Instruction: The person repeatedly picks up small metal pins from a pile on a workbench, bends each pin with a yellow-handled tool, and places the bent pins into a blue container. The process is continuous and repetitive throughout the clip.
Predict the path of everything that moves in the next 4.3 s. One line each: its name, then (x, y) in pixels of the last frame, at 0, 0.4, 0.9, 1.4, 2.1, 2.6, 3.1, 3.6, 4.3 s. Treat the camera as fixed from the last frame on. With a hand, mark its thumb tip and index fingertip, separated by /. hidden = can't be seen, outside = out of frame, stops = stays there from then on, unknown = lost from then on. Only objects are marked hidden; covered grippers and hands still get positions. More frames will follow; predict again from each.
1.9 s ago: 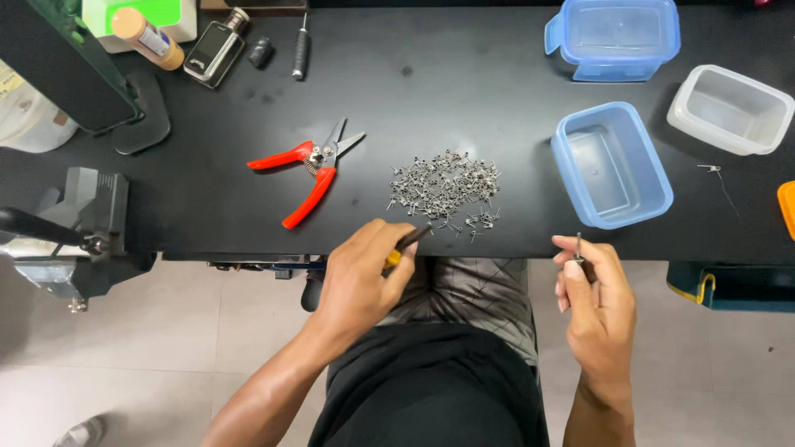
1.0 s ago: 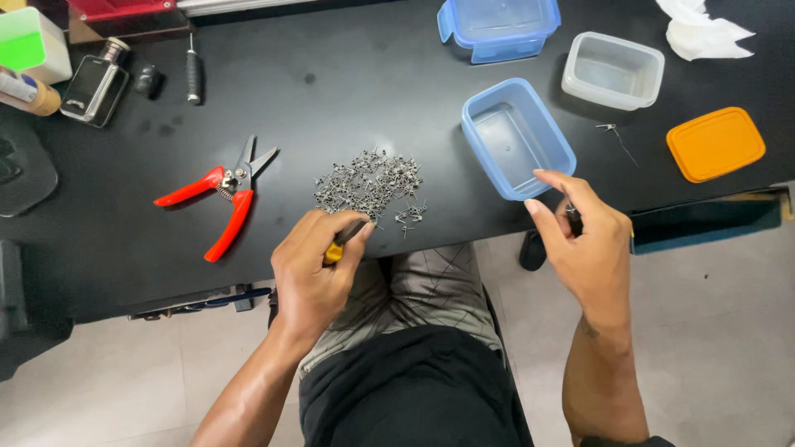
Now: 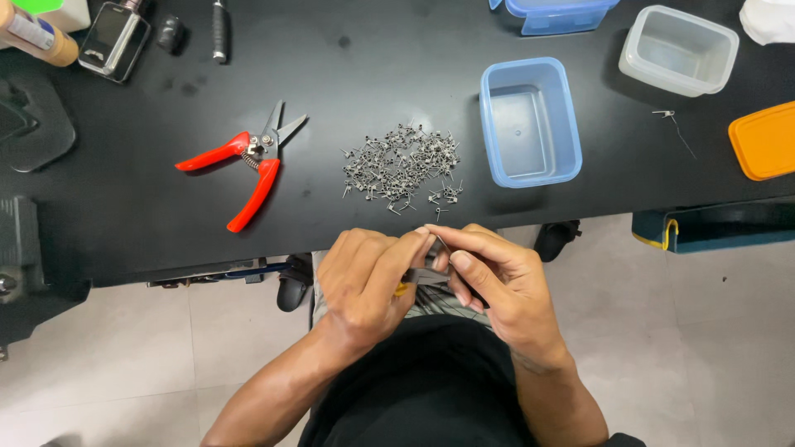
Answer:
yellow-handled pliers: (405, 284) (408, 294) (412, 307) (423, 271) (451, 278) (435, 292) (438, 276) stops
black-handled metal rod tool: (456, 263) (459, 270) (471, 268) (495, 259) (509, 273) (498, 289) (499, 282) (500, 285) (505, 285)
small metal spring pin: (431, 232) (437, 248) (451, 247) (467, 233) (489, 253) (485, 268) (491, 260) (493, 262) (499, 265)
left hand: (422, 234)/(424, 237) (410, 273)/(436, 248) (422, 276)/(440, 249) (431, 267)/(449, 227) (442, 285)/(459, 246) (431, 286)/(455, 255) (432, 280)/(460, 248) (435, 280)/(467, 250) (430, 282)/(466, 251)
right hand: (459, 253)/(437, 226) (456, 268)/(438, 235) (467, 261)/(455, 234) (479, 240)/(477, 232) (499, 260)/(512, 258) (500, 272)/(495, 272) (507, 268)/(506, 265) (504, 267)/(505, 266) (508, 260)/(516, 267)

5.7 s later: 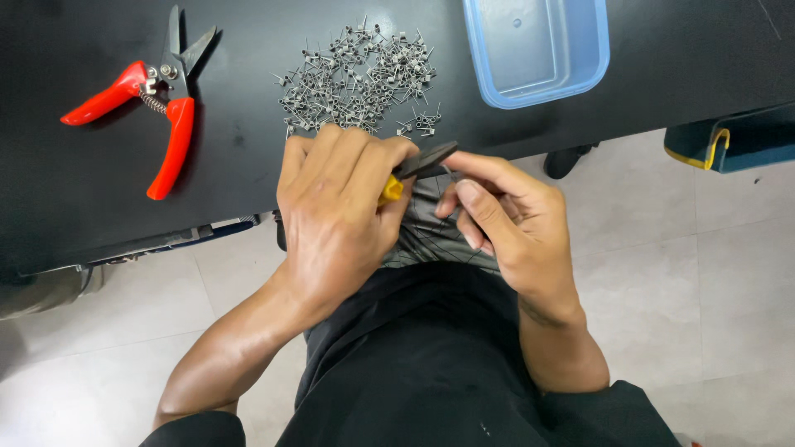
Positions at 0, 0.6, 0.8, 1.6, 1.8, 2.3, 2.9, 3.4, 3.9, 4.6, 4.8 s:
yellow-handled pliers: (400, 178) (405, 200) (407, 208) (417, 243) (427, 243) (418, 239) (417, 239) (429, 257) (415, 243) (362, 160) (366, 148)
black-handled metal rod tool: (468, 196) (480, 227) (515, 203) (516, 232) (501, 232) (492, 240) (493, 239) (511, 248) (507, 229) (535, 147) (467, 171)
small metal spring pin: hidden (456, 189) (482, 177) (493, 200) (492, 209) (482, 204) (488, 214) (503, 227) (497, 215) hidden hidden
left hand: (398, 147)/(405, 154) (455, 205)/(445, 187) (424, 205)/(426, 152) (424, 239)/(445, 195) (423, 241)/(444, 197) (418, 233)/(434, 191) (421, 235)/(450, 199) (415, 248)/(449, 217) (406, 235)/(445, 201) (358, 157)/(359, 143) (351, 151)/(357, 138)
right hand: (463, 187)/(445, 157) (474, 197)/(458, 181) (494, 182)/(494, 170) (501, 210)/(517, 201) (506, 212)/(511, 205) (496, 222)/(493, 210) (505, 222)/(505, 218) (513, 214)/(502, 231) (510, 215)/(519, 217) (543, 142)/(555, 85) (464, 165)/(451, 133)

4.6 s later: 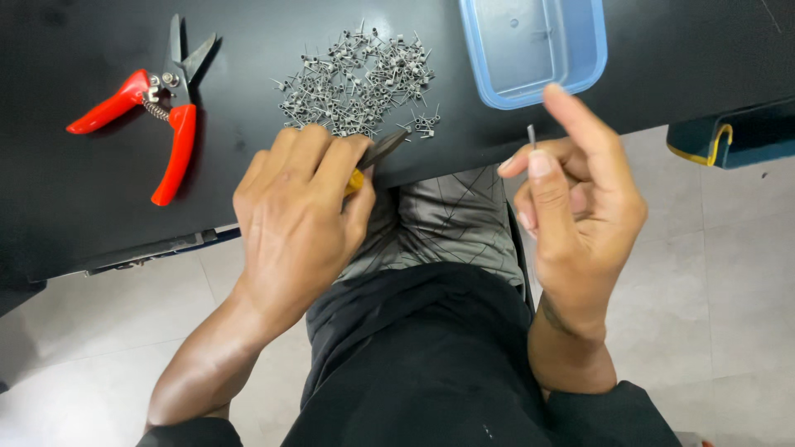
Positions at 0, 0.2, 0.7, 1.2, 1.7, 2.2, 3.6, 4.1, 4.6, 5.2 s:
yellow-handled pliers: (363, 170) (366, 158) (372, 187) (380, 224) (410, 241) (413, 266) (420, 271) (411, 254) (412, 251) (330, 196)
black-handled metal rod tool: (535, 155) (467, 180) (446, 228) (488, 207) (501, 232) (495, 261) (509, 256) (506, 238) (493, 241) (536, 153)
small metal spring pin: hidden hidden (404, 193) (446, 186) (465, 204) (482, 230) (502, 234) (496, 227) (484, 235) hidden
left hand: (358, 167)/(359, 153) (351, 161)/(357, 148) (404, 213)/(389, 198) (403, 220)/(398, 170) (405, 240)/(422, 196) (413, 260)/(434, 222) (411, 264)/(439, 230) (412, 243)/(441, 212) (405, 240)/(437, 216) (338, 184)/(337, 165)
right hand: (543, 151)/(554, 93) (464, 174)/(450, 142) (433, 207)/(400, 181) (461, 189)/(449, 172) (474, 216)/(482, 197) (499, 234)/(494, 230) (513, 223)/(499, 240) (507, 227)/(517, 228) (496, 234)/(504, 236) (540, 150)/(558, 91)

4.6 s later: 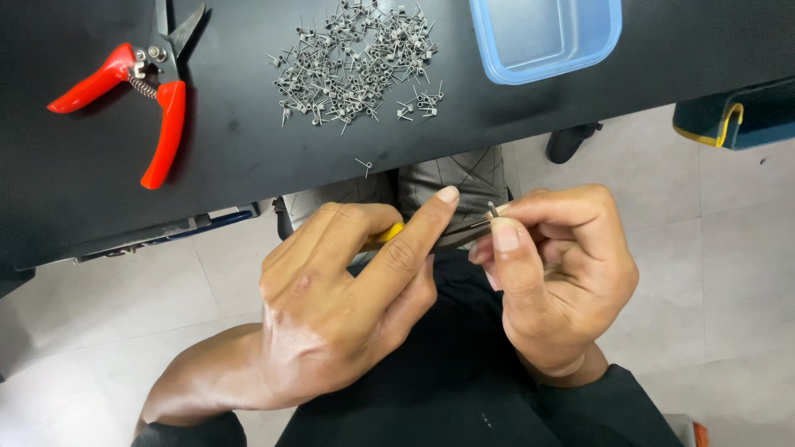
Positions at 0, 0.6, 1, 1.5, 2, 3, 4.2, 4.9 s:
yellow-handled pliers: (416, 235) (329, 179) (351, 199) (373, 212) (395, 224) (403, 247) (408, 256) (399, 245)
black-handled metal rod tool: (501, 223) (546, 131) (426, 211) (448, 230) (487, 213) (493, 242) (492, 239) (496, 228)
small metal spring pin: (366, 165) (366, 165) (389, 181) (422, 203) (452, 184) (476, 215) (482, 216) (487, 222)
left hand: (409, 223)/(444, 197) (337, 166)/(336, 146) (366, 170)/(371, 173) (412, 220)/(406, 200) (393, 220)/(415, 171) (405, 232)/(434, 196) (403, 245)/(435, 210) (392, 237)/(428, 203)
right hand: (505, 217)/(512, 218) (551, 128)/(571, 65) (424, 194)/(401, 176) (434, 205)/(414, 191) (459, 187)/(465, 180) (494, 214)/(489, 217) (497, 209)/(487, 218) (503, 218)/(511, 224)

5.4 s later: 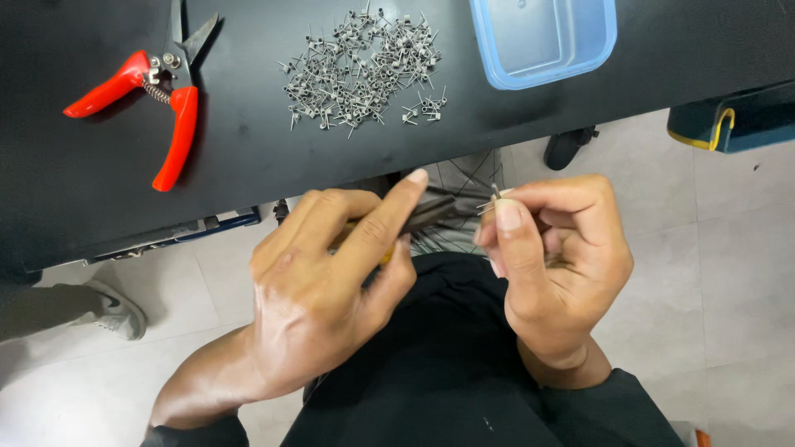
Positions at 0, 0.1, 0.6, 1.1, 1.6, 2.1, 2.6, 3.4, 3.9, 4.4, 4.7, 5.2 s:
yellow-handled pliers: (400, 227) (367, 213) (345, 158) (344, 156) (365, 205) (373, 205) (381, 217) (378, 249) (387, 228) (389, 238) (383, 227) (377, 231)
black-handled metal rod tool: (501, 209) (530, 185) (483, 148) (427, 162) (419, 204) (420, 206) (474, 201) (469, 236) (464, 220) (482, 226) (475, 217) (485, 211)
small metal spring pin: (493, 199) (520, 170) hidden hidden hidden hidden hidden hidden hidden hidden hidden hidden
small metal spring pin: hidden hidden hidden hidden hidden (390, 171) (436, 167) (451, 209) (453, 198) (471, 204) (463, 200) (474, 206)
left hand: (389, 219)/(416, 179) (369, 200)/(376, 151) (342, 169)/(353, 128) (336, 156)/(343, 137) (358, 177)/(362, 170) (367, 192)/(376, 170) (384, 219)/(398, 164) (389, 242)/(408, 200) (387, 224)/(412, 185) (376, 224)/(414, 199) (375, 218)/(413, 183) (355, 220)/(400, 191)
right hand: (510, 200)/(515, 207) (539, 166)/(540, 182) (481, 144)/(471, 103) (423, 161)/(406, 136) (403, 192)/(379, 168) (411, 182)/(399, 167) (444, 175)/(451, 168) (468, 210)/(463, 213) (471, 206)/(470, 198) (482, 192)/(477, 208) (477, 189)/(483, 194) (491, 202)/(496, 206)

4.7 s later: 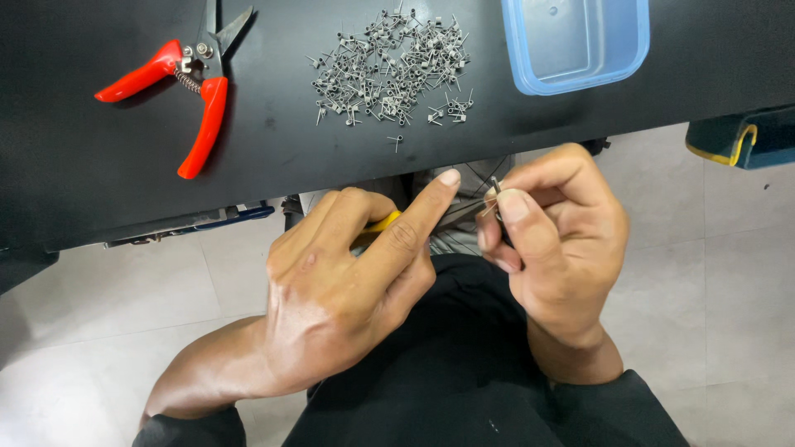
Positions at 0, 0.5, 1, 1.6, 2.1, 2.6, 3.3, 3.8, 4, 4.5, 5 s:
yellow-handled pliers: (412, 222) (407, 226) (428, 229) (387, 156) (387, 188) (426, 226) (418, 236) (431, 229) (432, 227) (431, 228) (428, 234)
black-handled metal rod tool: (503, 217) (516, 211) (508, 219) (492, 184) (491, 201) (521, 215) (503, 229) (506, 224) (513, 219) (511, 227) (520, 232)
small metal spring pin: (396, 140) (396, 140) (396, 140) (423, 163) (448, 184) (485, 184) (484, 205) (497, 199) (509, 196) (506, 203) (512, 207)
left hand: (404, 214)/(447, 180) (384, 214)/(434, 187) (413, 216)/(462, 190) (407, 143)/(401, 137) (437, 188)/(435, 169) (428, 220)/(447, 171) (422, 228)/(451, 187) (426, 228)/(457, 190) (431, 225)/(460, 187) (437, 221)/(468, 183) (419, 220)/(460, 193)
right hand: (507, 190)/(512, 195) (523, 203)/(526, 207) (511, 211)/(518, 208) (479, 172)/(470, 153) (464, 184)/(464, 173) (496, 194)/(503, 184) (504, 204)/(500, 210) (518, 211)/(515, 202) (524, 205)/(527, 202) (522, 209)/(521, 206) (525, 196)/(508, 217)

